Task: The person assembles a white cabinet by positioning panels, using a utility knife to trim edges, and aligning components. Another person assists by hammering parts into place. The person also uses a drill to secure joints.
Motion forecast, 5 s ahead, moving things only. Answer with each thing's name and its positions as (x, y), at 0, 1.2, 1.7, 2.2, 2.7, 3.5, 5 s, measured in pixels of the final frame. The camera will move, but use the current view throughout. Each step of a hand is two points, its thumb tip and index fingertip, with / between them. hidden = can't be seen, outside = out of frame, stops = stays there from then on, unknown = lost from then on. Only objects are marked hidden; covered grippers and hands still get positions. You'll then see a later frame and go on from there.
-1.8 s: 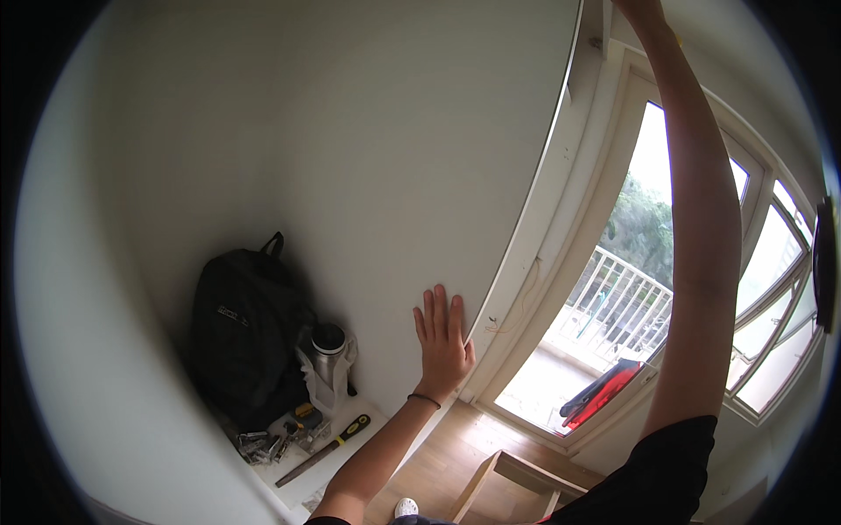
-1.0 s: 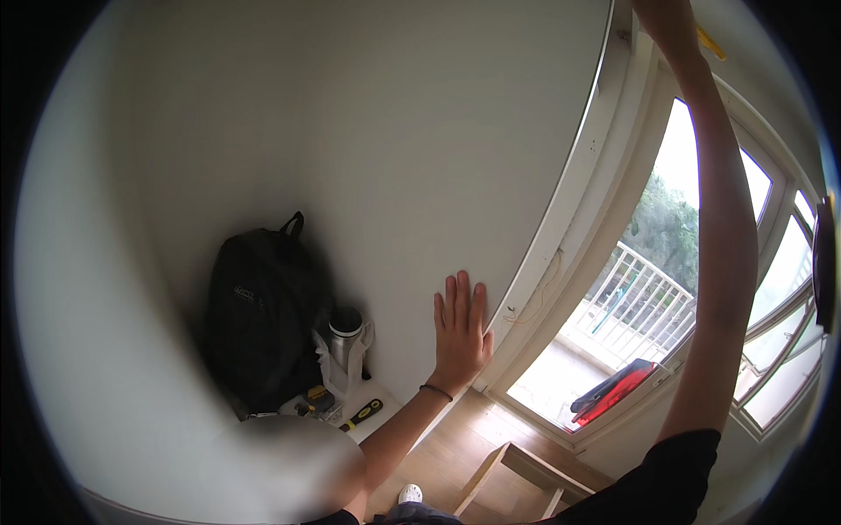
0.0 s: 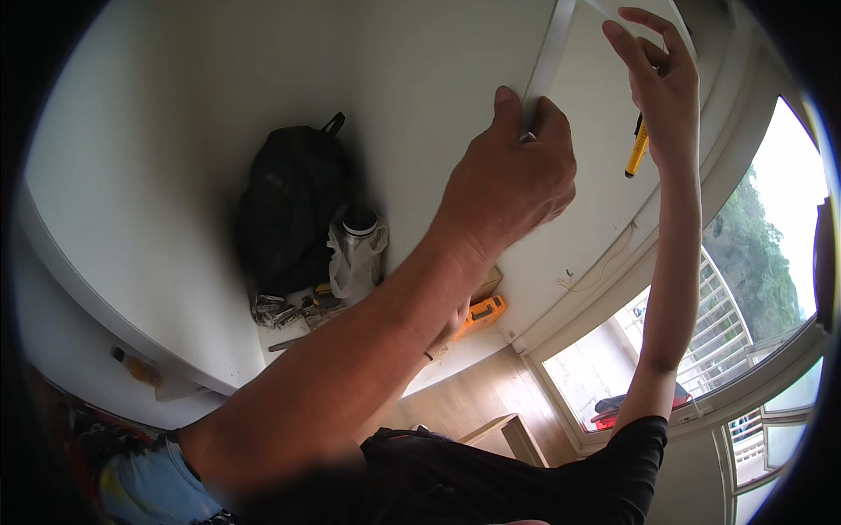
yellow utility knife: (639, 142) (656, 62) outside hidden hidden hidden (740, 73)
left hand: (518, 152)/(519, 133) (494, 207)/(475, 158) (523, 168)/(531, 108) (530, 183)/(538, 131) (533, 192)/(543, 138) (530, 213)/(533, 154) (490, 267)/(468, 209)
right hand: (613, 36)/(620, 23) (661, 64)/(651, 42) outside unknown

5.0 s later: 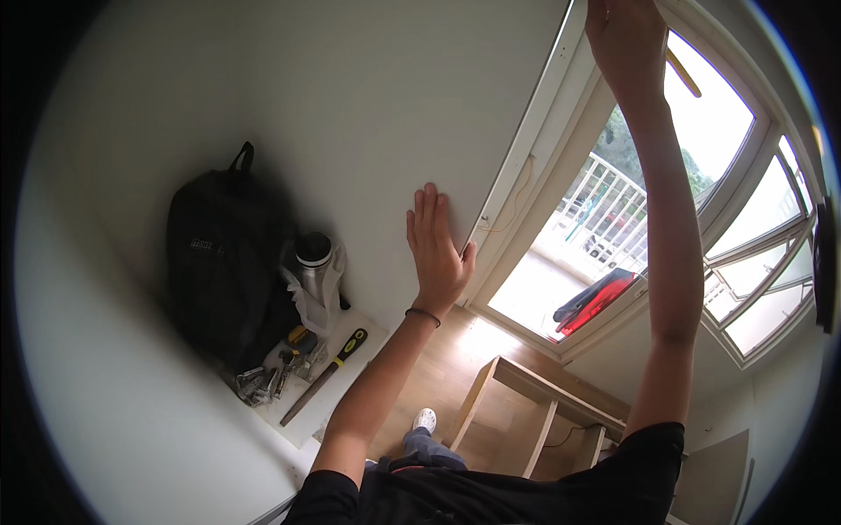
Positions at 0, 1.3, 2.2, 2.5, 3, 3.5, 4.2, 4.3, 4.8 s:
yellow utility knife: (678, 70) (583, 211) (544, 251) (637, 133) (658, 110) (575, 211) (486, 358) (473, 361) (503, 268)
left hand: (465, 241)/(441, 197) (438, 290)/(403, 253) (445, 295)/(406, 254) (442, 293)/(402, 254) (441, 296)/(403, 257) (441, 293)/(401, 259) (501, 188)/(490, 134) (494, 183)/(489, 129) (477, 207)/(477, 166)
right hand: outside (514, 160)/(499, 147) (470, 240)/(463, 225) (564, 57)/(555, 40) (577, 19)/(567, 5) (486, 202)/(485, 178) (479, 352)/(480, 350) (468, 357)/(467, 353) (502, 272)/(506, 265)

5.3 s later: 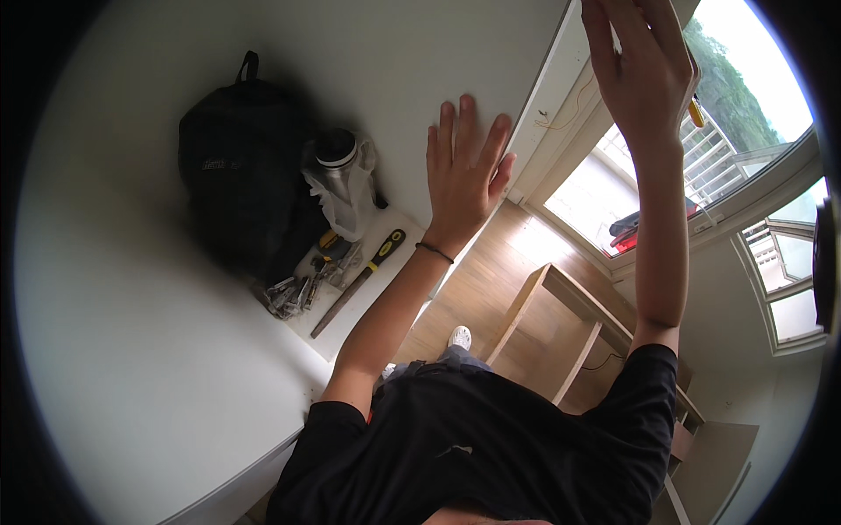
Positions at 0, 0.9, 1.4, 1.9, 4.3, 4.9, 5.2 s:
yellow utility knife: (694, 110) hidden hidden (698, 125) (603, 202) (551, 238) (619, 210)
left hand: (511, 160)/(486, 114) (472, 208)/(459, 190) (471, 210)/(461, 198) (479, 206)/(475, 192) (429, 333)/(419, 320) stops

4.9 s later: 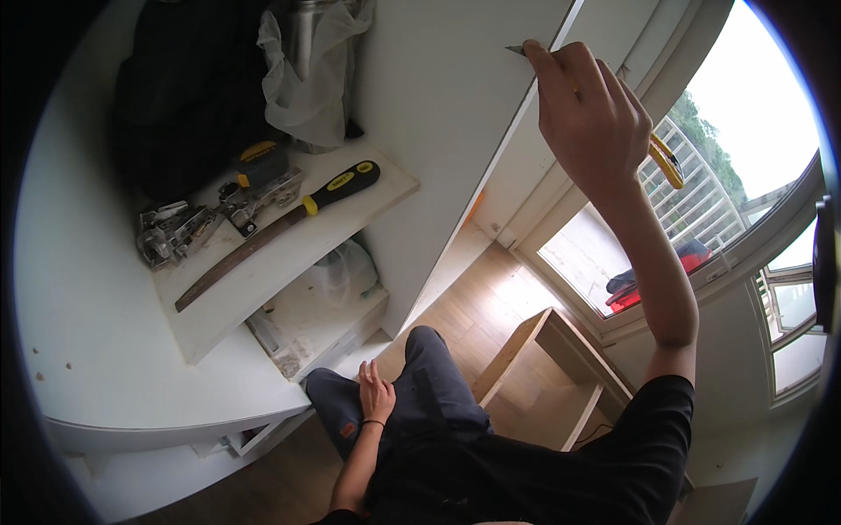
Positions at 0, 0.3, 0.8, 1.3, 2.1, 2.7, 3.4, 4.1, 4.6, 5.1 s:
yellow utility knife: (660, 155) hidden hidden (710, 94) (567, 332) (473, 361) (446, 379) (452, 377) (554, 213) (547, 69)
left hand: (383, 382)/(371, 360) (385, 382)/(373, 359) (387, 381)/(373, 358) (385, 381)/(373, 358) (477, 157)/(455, 92) (510, 94)/(490, 23) (490, 118)/(469, 57) (474, 160)/(461, 105) (449, 243)/(448, 214) (387, 358)/(373, 330)

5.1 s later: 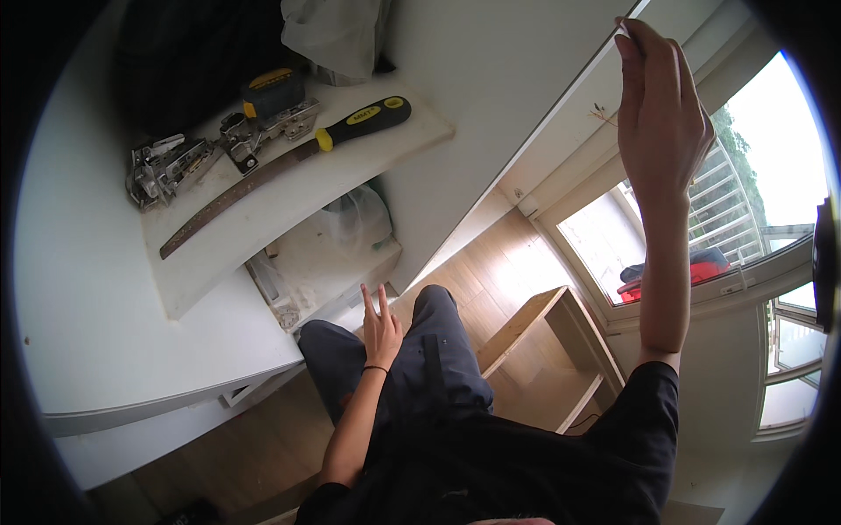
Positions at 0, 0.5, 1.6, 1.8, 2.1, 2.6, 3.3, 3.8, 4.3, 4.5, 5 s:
yellow utility knife: (623, 29) (693, 185) (606, 34) (694, 196) (682, 199) (632, 221) (610, 244) (715, 189) (709, 187) (682, 198) (620, 225)
left hand: (392, 316)/(381, 285) (381, 337)/(369, 307) stops
right hand: (619, 54)/(624, 32) (626, 50)/(629, 38) (621, 68)/(609, 40) (619, 58)/(611, 33) (618, 64)/(609, 41) (560, 121)/(552, 96) (531, 164)/(525, 142) (631, 39)/(634, 24) (633, 43)/(635, 31) (600, 69)/(599, 53) (544, 135)/(537, 118)

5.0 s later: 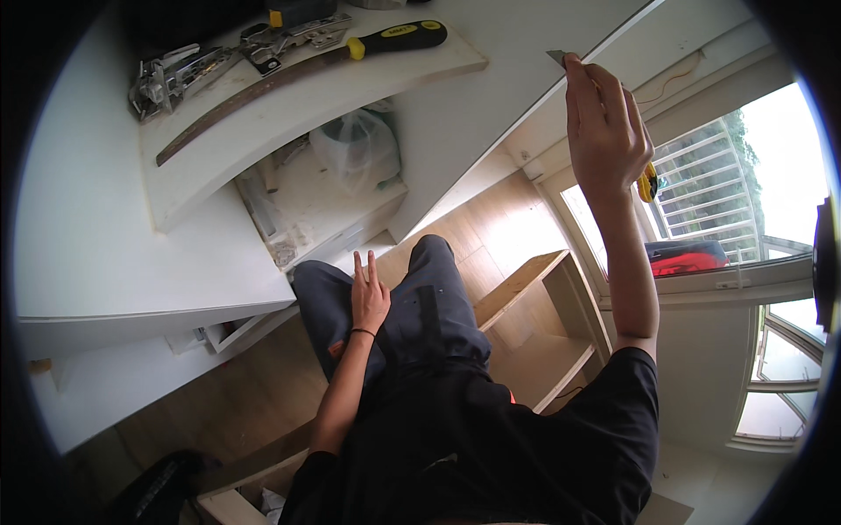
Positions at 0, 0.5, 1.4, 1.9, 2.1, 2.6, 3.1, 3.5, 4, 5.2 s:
yellow utility knife: (645, 177) (580, 207) (699, 176) (667, 170) (665, 170) (679, 169) (566, 267) (454, 368) (422, 433) hidden
left hand: (379, 284)/(368, 251) (375, 270)/(366, 240) (516, 135)/(537, 90) (504, 143)/(514, 100) (495, 144)/(500, 99) (490, 145)/(503, 100) (501, 127)/(499, 77) (508, 84)/(521, 34) (361, 265)/(377, 254) (564, 173)/(559, 174)
right hand: (577, 80)/(574, 61) (506, 158)/(502, 137) (633, 60)/(627, 28) (601, 64)/(599, 34) (599, 70)/(598, 39) (606, 64)/(600, 32) (511, 217)/(522, 193) (426, 315)/(429, 311) (454, 371)/(457, 372) (555, 280)/(550, 294)

